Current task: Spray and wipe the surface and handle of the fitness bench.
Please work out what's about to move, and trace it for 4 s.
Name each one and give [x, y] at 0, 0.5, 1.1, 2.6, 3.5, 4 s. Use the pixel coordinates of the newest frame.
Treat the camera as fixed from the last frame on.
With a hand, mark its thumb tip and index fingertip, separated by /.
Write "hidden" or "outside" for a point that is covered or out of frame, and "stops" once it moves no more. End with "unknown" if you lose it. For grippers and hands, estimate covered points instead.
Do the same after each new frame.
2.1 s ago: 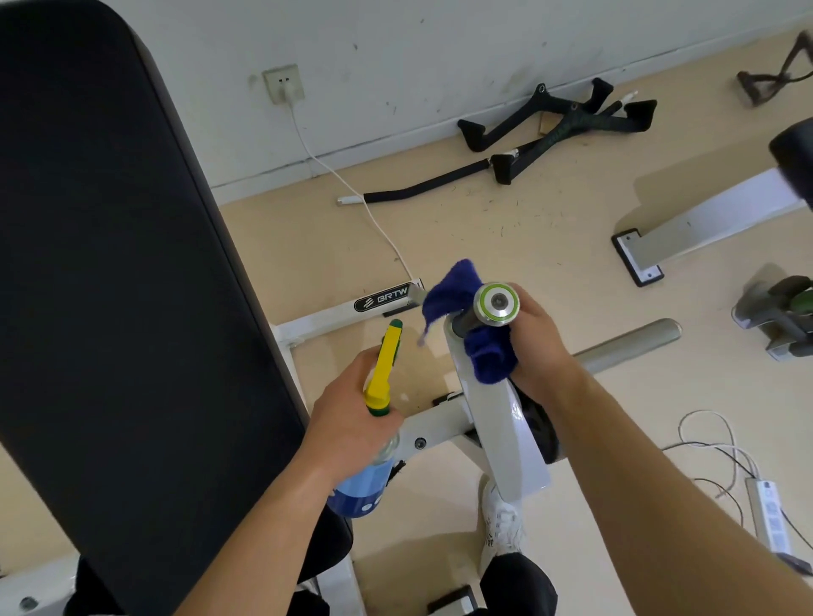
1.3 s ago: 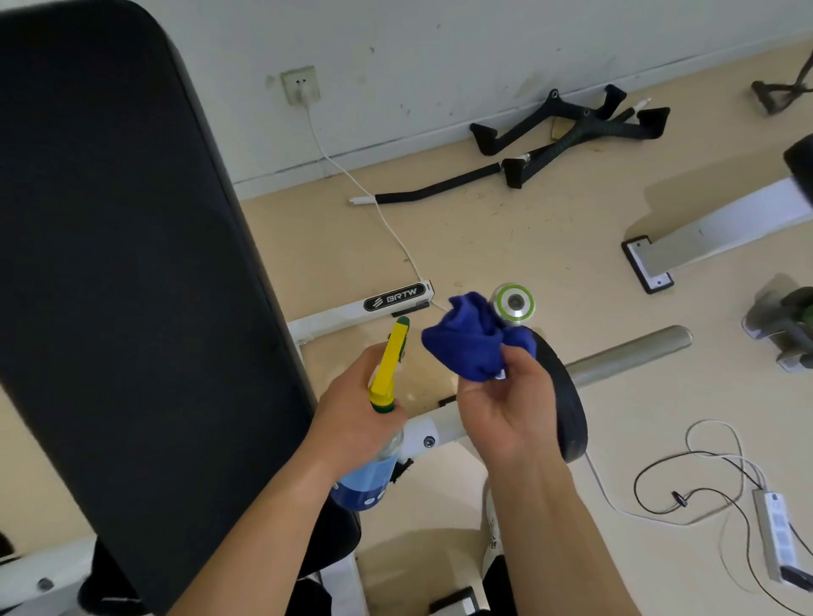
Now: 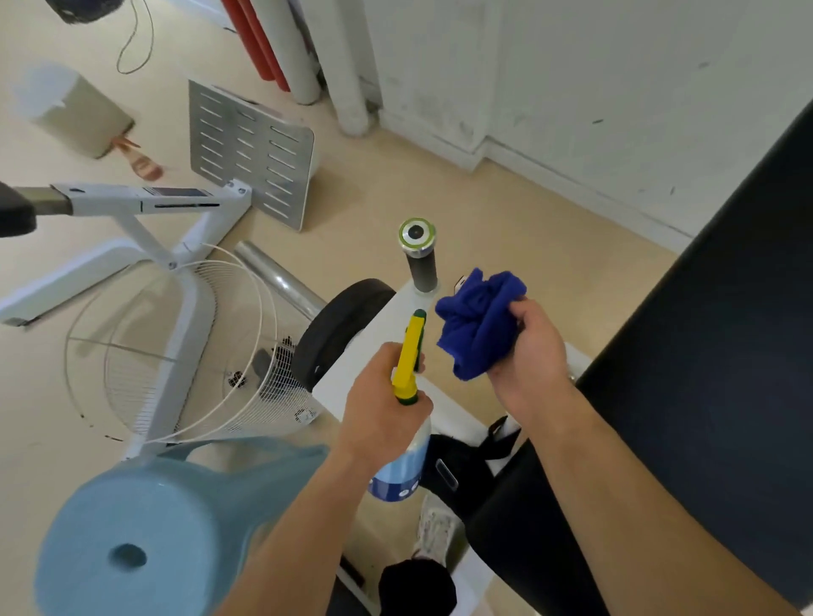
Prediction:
dark blue cloth: [480, 323] [424, 304] [444, 292] [408, 281] [400, 228] [449, 270]
spray bottle with yellow trigger head and blue label: [404, 422] [371, 385] [374, 396] [341, 393] [350, 397] [352, 394]
left hand: [421, 403]/[422, 371] [378, 359]/[381, 319] [389, 369]/[388, 328] [356, 366]/[354, 320] [364, 373]/[360, 333] [368, 364]/[363, 321]
right hand: [507, 308]/[486, 292] [419, 308]/[423, 306] [446, 295]/[441, 293] [420, 282]/[426, 262] [439, 216]/[418, 227] [439, 227]/[426, 248]

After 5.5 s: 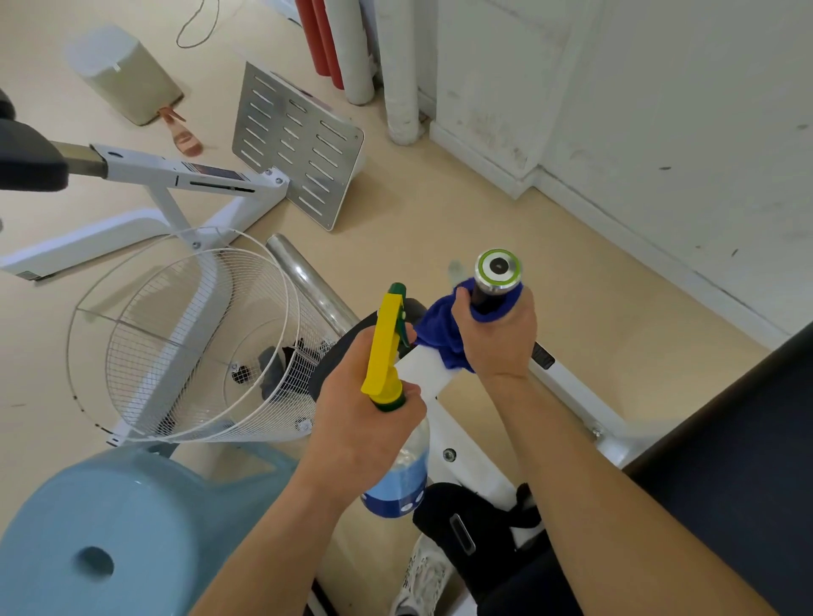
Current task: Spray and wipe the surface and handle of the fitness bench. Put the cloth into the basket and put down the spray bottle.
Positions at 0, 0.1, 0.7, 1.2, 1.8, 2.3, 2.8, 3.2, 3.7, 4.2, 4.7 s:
dark blue cloth: [451, 325] [448, 325] [445, 314] [442, 314] [456, 301] [427, 335] [323, 333] [273, 308] [250, 376] stops
spray bottle with yellow trigger head and blue label: [391, 425] [392, 425] [413, 454] [411, 448] [386, 479] outside hidden outside outside outside outside
left hand: [416, 391]/[422, 333] [418, 389]/[423, 330] [435, 408]/[439, 362] [430, 406]/[435, 348] [408, 423]/[416, 346] outside unknown
right hand: [460, 290]/[484, 295] [458, 299]/[478, 297] [451, 349]/[477, 320] [460, 315]/[473, 308] [500, 298]/[502, 304] [445, 573]/[421, 460] unknown

